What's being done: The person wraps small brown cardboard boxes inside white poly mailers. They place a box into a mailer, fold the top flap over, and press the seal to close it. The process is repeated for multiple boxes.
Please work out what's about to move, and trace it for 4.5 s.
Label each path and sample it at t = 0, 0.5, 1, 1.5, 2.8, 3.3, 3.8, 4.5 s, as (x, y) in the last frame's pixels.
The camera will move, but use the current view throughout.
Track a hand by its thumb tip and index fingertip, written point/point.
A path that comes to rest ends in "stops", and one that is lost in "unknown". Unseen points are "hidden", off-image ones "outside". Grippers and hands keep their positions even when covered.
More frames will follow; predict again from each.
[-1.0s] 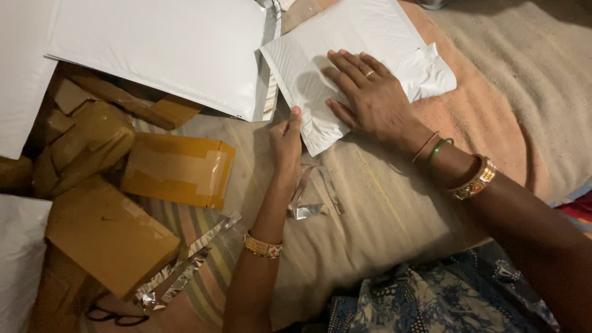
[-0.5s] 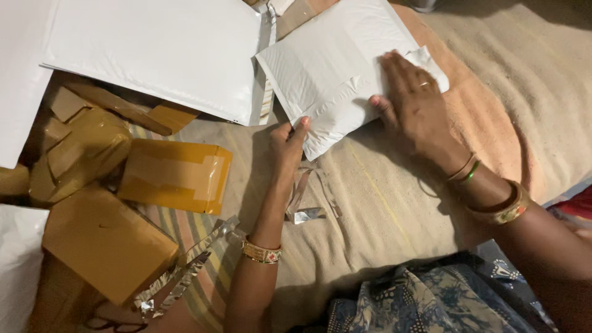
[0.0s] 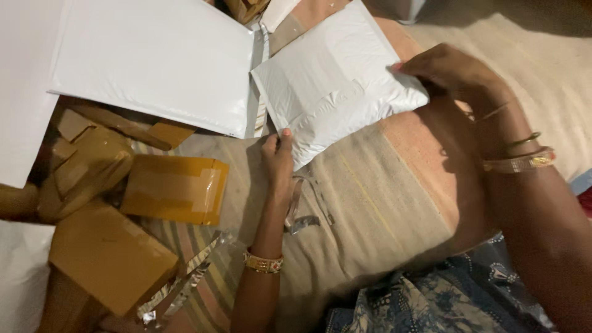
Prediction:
left hand: (287, 129)/(291, 144) (290, 130)/(290, 149) (283, 130)/(285, 144) (287, 130)/(288, 141) (300, 144)/(268, 146) (303, 164)/(306, 171) (295, 156)/(286, 172) (409, 115)/(390, 84)
right hand: (403, 69)/(404, 72) (400, 76)/(400, 77) (400, 76)/(400, 84) (400, 65)/(408, 74) (430, 70)/(425, 79) (414, 102)/(420, 107) (424, 78)/(417, 89) (383, 68)/(396, 85)

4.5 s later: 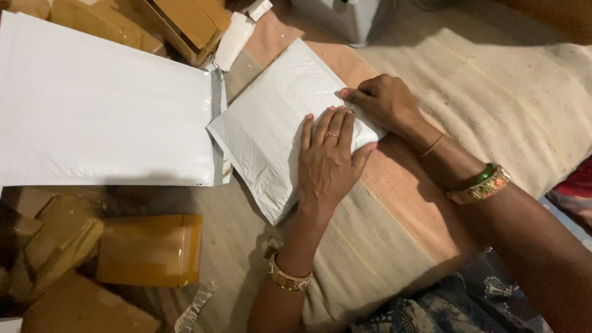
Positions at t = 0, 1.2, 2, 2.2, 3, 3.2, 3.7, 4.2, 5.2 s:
left hand: (372, 144)/(349, 113) (263, 158)/(229, 155) (256, 176)/(270, 194) (254, 173)/(263, 193) (334, 178)/(293, 147) (329, 176)/(279, 153) (251, 179)/(252, 178) (263, 170)/(268, 182) (260, 170)/(268, 197)
right hand: (342, 94)/(360, 106) (353, 91)/(363, 109) (357, 91)/(363, 103) (366, 69)/(370, 83) (318, 165)/(309, 136) (322, 147)/(330, 113) (371, 81)/(371, 84) (348, 100)/(364, 109) (360, 88)/(369, 109)

